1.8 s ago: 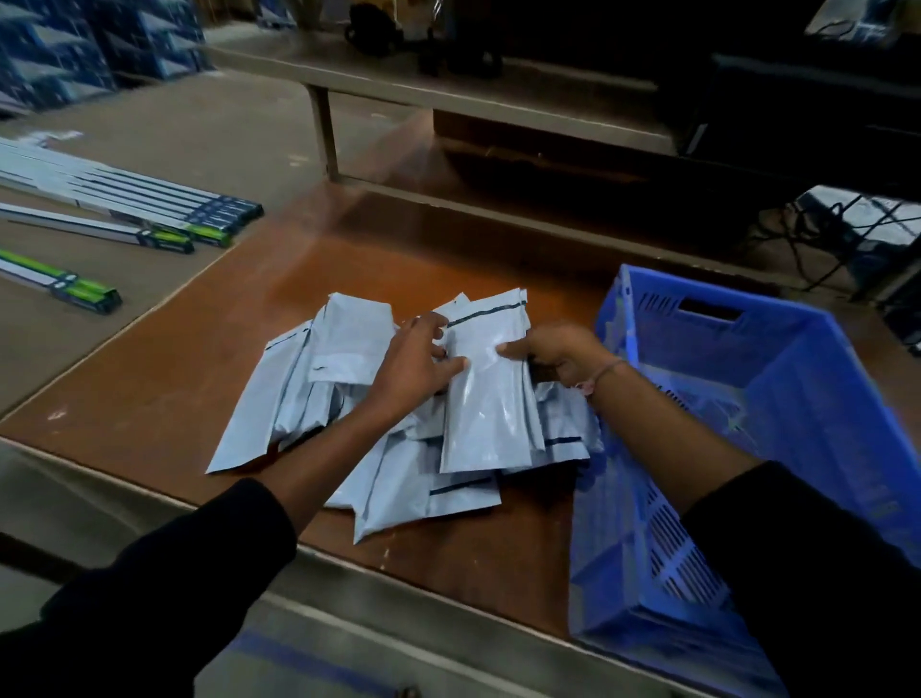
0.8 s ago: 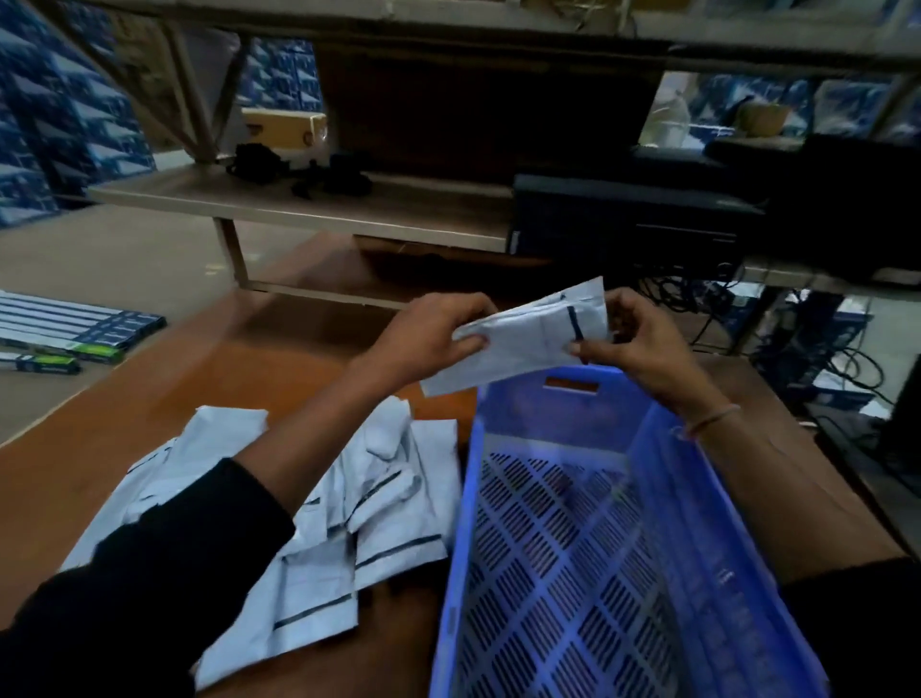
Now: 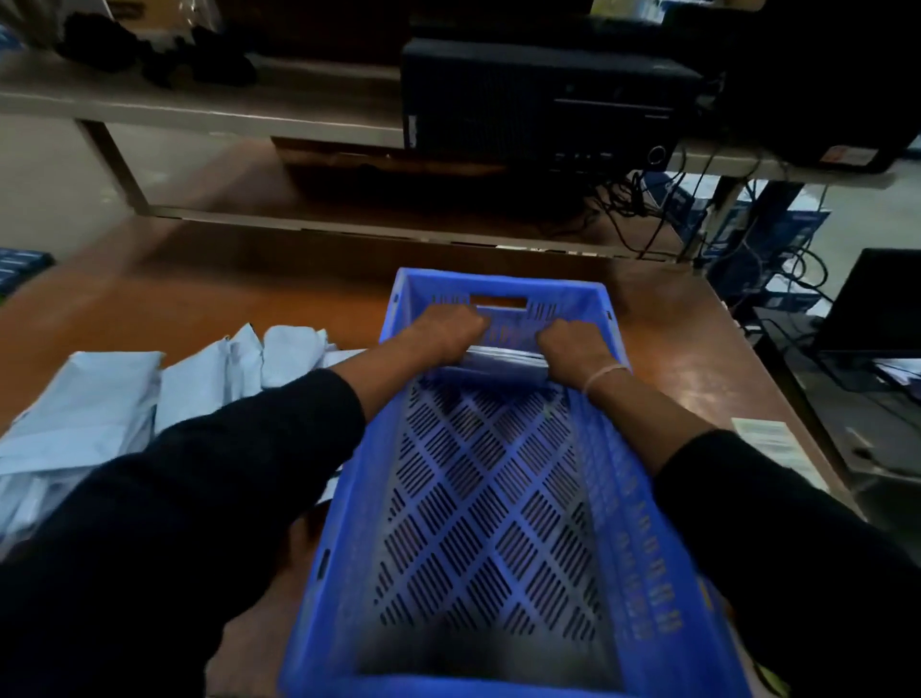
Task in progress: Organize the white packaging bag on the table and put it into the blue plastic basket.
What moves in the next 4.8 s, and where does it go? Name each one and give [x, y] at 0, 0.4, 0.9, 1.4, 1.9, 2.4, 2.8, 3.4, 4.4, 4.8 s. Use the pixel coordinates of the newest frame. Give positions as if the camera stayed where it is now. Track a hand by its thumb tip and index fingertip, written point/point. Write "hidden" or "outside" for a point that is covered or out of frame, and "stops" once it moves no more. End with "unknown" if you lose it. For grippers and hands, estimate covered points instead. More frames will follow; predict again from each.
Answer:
stack of white packaging bags: [504, 360] [502, 382] [502, 388] [414, 395] stops
small folded white packaging bag: [292, 354] [292, 354] [292, 354] [292, 354] [292, 354] [285, 340] [227, 330] [175, 346] [339, 293] [409, 289]
crumpled white packaging bag: [245, 360] [245, 360] [245, 360] [245, 360] [245, 360] [245, 360] [253, 368] [266, 379] [483, 300] [488, 383]
left hand: [461, 346]/[472, 333] [457, 374]/[462, 362] [468, 414]/[454, 386] [359, 347]/[357, 328] [203, 375]/[197, 367] [196, 365]/[202, 364] [205, 314]/[215, 319] [123, 314]/[145, 327] [327, 286]/[337, 282] [400, 278]/[398, 282]
right hand: [552, 359]/[548, 344] [540, 428]/[548, 377] [541, 418]/[546, 378] [452, 334]/[449, 324] [270, 370]/[293, 377] [262, 352]/[284, 351] [219, 343]/[259, 323] [270, 365]/[270, 359] [489, 269]/[487, 264] [512, 368]/[493, 358]

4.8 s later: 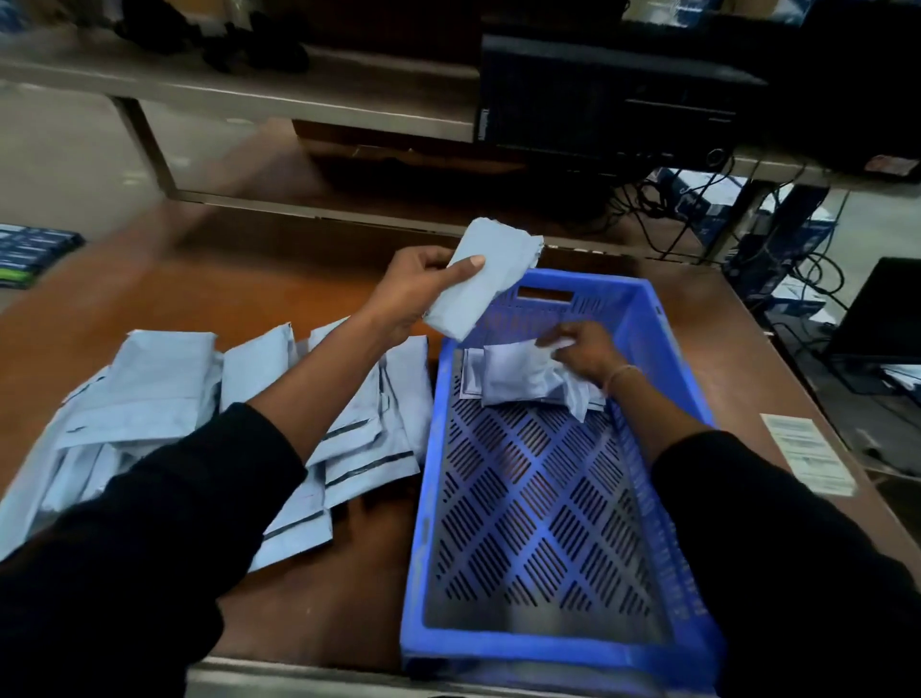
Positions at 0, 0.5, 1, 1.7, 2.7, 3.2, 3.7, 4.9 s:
small folded white packaging bag: [482, 276] [504, 283] [525, 295] [548, 336] [539, 353] stops
white packaging bag with black stripe: [350, 389] [350, 389] [350, 389] [350, 389] [350, 389] [335, 387] [345, 338] [258, 338]
left hand: [479, 264]/[470, 270] [500, 267]/[492, 274] [518, 279]/[510, 290] [548, 327]/[530, 324] [491, 308]/[506, 291] [293, 337]/[304, 338] [295, 328]/[287, 326] [246, 332]/[247, 328]
right hand: [562, 358]/[543, 348] [521, 395]/[527, 361] [510, 388]/[532, 346] [566, 361]/[581, 330] [543, 323]/[541, 320] [349, 353]/[363, 353] [357, 303]/[358, 301] [372, 294]/[384, 301]

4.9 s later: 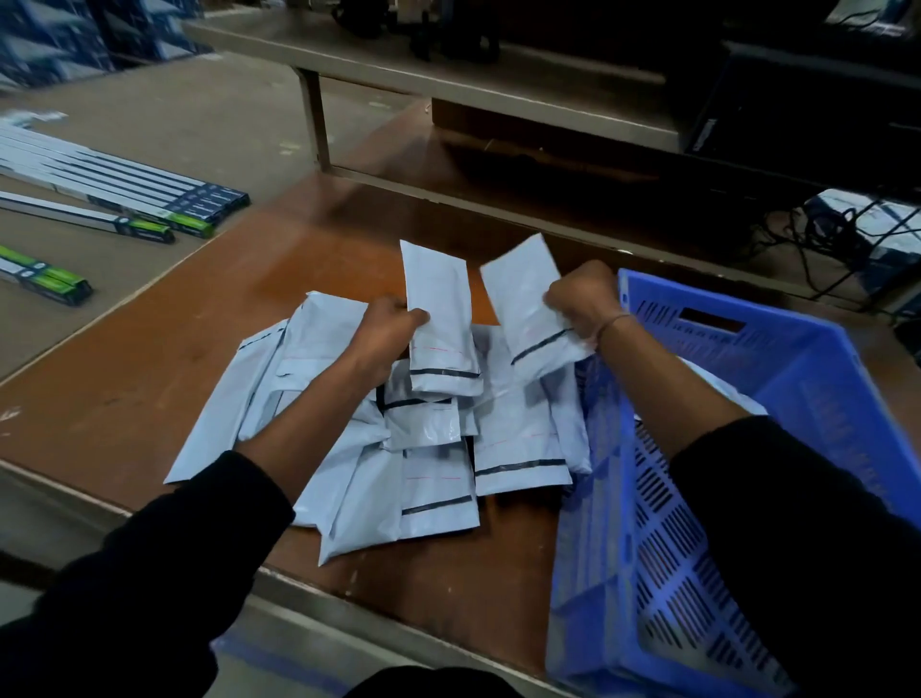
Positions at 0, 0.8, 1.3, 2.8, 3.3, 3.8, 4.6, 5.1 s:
white packaging bag with black stripe: [440, 319] [511, 301] [612, 266] [665, 444] [669, 443] [658, 442] stops
white packaging bag with black stripe: [532, 308] [505, 313] [628, 258] [695, 459] [701, 459] hidden hidden hidden
white packaging bag with black stripe: [515, 425] [515, 425] [515, 425] [515, 425] [515, 425] [515, 425] [524, 380] [499, 332]
left hand: [427, 311]/[426, 307] [508, 328]/[487, 288] [571, 291]/[609, 236] [664, 445]/[674, 419] [687, 452]/[699, 416] [598, 336]/[607, 325] [478, 343]/[472, 337] [490, 321]/[477, 306]
right hand: [550, 294]/[558, 303] [538, 313]/[563, 314] [651, 286]/[689, 180] [724, 474]/[723, 436] [732, 482]/[721, 433] [683, 334]/[676, 327] [541, 339]/[541, 323] [552, 325]/[555, 325]

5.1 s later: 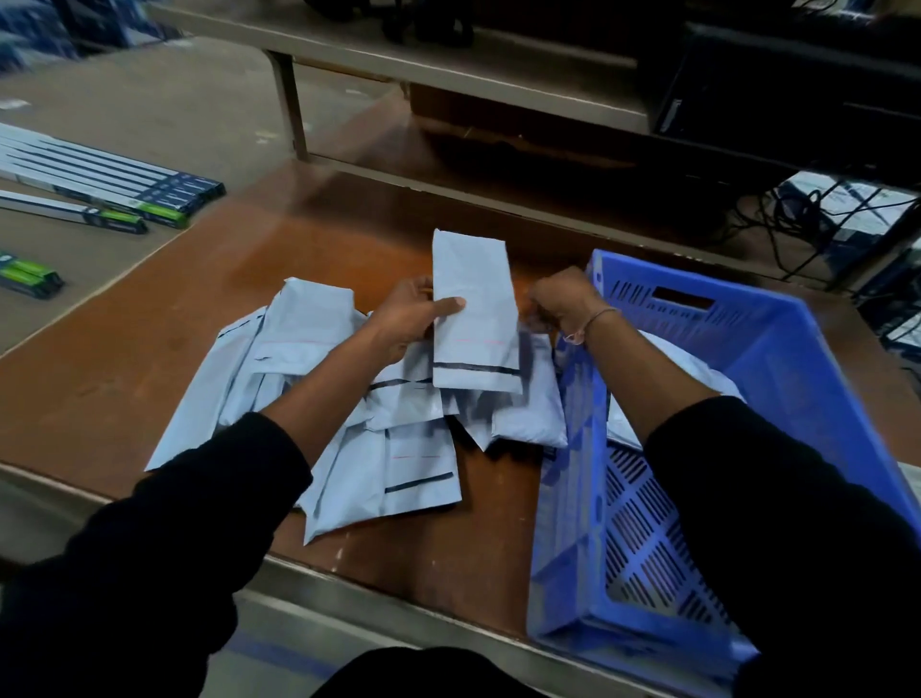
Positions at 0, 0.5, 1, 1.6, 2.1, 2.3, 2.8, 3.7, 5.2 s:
white packaging bag with black stripe: [475, 312] [438, 312] [446, 291] [502, 266] [635, 241] [713, 251] [722, 390] [699, 399] hidden
white packaging bag: [532, 391] [516, 374] [500, 281] [508, 280] [621, 250] [703, 257] [711, 380] [683, 396] [681, 400]
white packaging bag with black stripe: [403, 389] [403, 389] [403, 389] [403, 389] [403, 389] [403, 389] [403, 389] [403, 389] [417, 309]
left hand: [466, 301]/[454, 288] [431, 286]/[418, 273] [433, 268]/[440, 269] [506, 304]/[496, 241] [557, 281]/[591, 217] [614, 286]/[630, 218] [676, 349]/[642, 294] [650, 403]/[658, 369] [399, 287]/[379, 299]
right hand: [527, 304]/[529, 304] [487, 357]/[532, 328] [529, 259]/[532, 231] [541, 277]/[592, 217] [646, 266]/[652, 225] [723, 276]/[746, 246] [762, 376]/[804, 342] [696, 411]/[700, 382] [451, 315]/[451, 311]

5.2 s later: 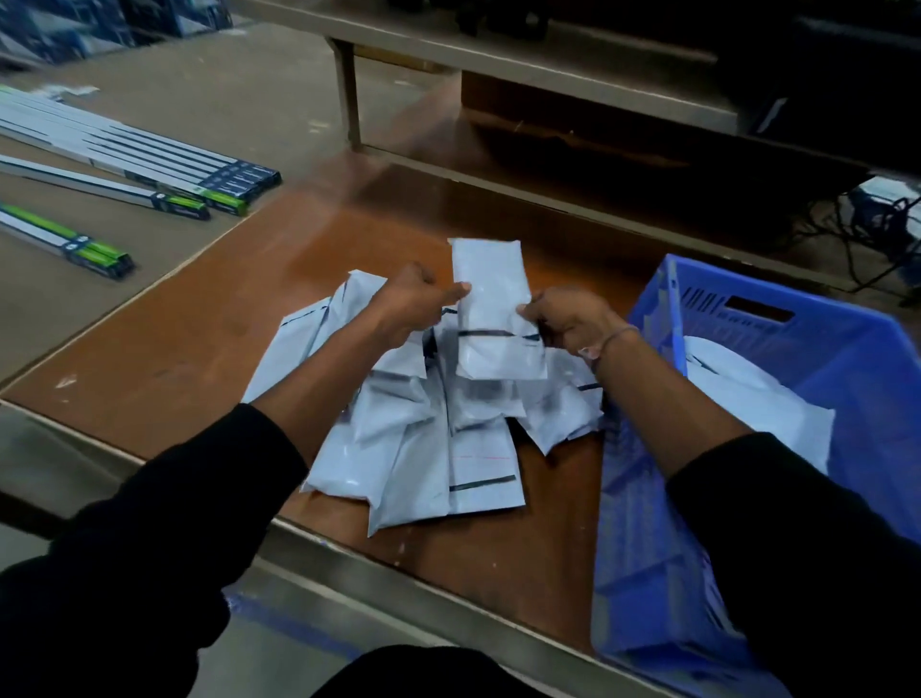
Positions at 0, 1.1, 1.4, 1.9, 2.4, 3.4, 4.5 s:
white packaging bag with black stripe: [494, 309] [458, 301] [511, 308] [631, 317] [858, 336] [802, 373] hidden
white packaging bag with black stripe: [482, 396] [561, 278] [554, 308] [618, 306] [811, 329] [770, 361] [761, 361]
left hand: [472, 285]/[448, 296] [451, 282]/[444, 282] [511, 239]/[518, 275] [608, 324]/[612, 254] [777, 334]/[789, 266] [713, 343]/[745, 321] [614, 281]/[620, 277]
right hand: [518, 315]/[520, 311] [575, 267]/[576, 260] [575, 306]/[590, 295] [664, 285]/[727, 228] [867, 337]/[889, 281] [792, 394]/[808, 359] [693, 283]/[689, 286]

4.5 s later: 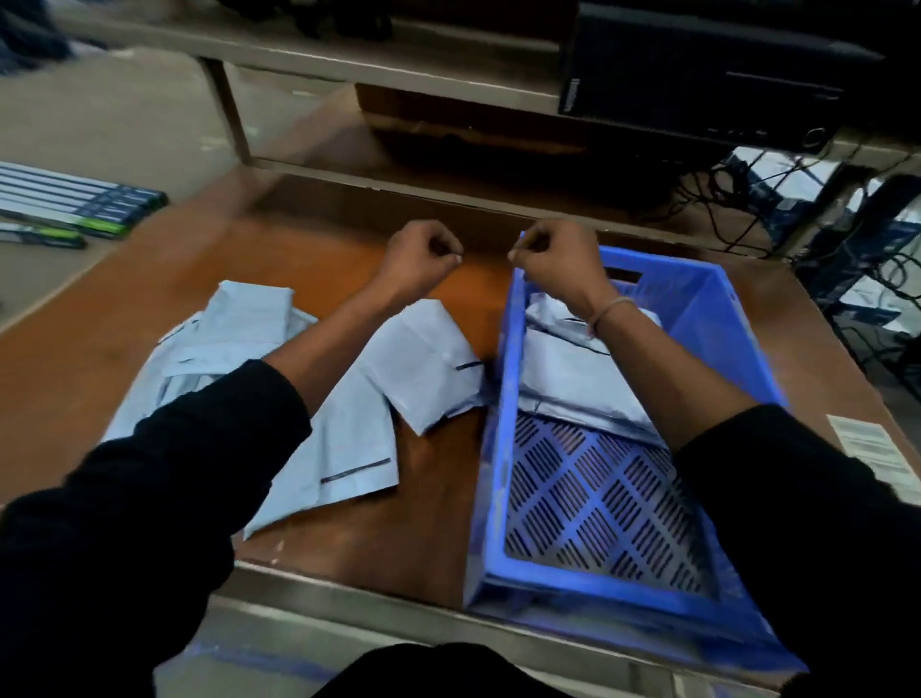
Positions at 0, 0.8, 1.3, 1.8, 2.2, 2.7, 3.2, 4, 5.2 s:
white packaging bag: [412, 374] [388, 339] [361, 312] [350, 320] [344, 306] [381, 254] [500, 233] [600, 462] hidden
white packaging bag with black stripe: [449, 345] [449, 345] [428, 341] [412, 297] [377, 297] [391, 258] [503, 243] [606, 458] [601, 464]
left hand: [453, 261]/[458, 256] [363, 318]/[342, 315] [350, 303]/[346, 297] [337, 309]/[339, 306] [339, 253]/[362, 286] [389, 298]/[390, 239] [465, 251]/[469, 203] [582, 426]/[555, 395] [593, 354]/[596, 335]
right hand: [517, 253]/[516, 257] [416, 332]/[419, 332] [437, 334]/[434, 330] [432, 301]/[434, 295] [401, 299]/[412, 299] [439, 263]/[474, 232] [561, 240]/[587, 204] [665, 460]/[684, 462] [611, 386]/[613, 382]

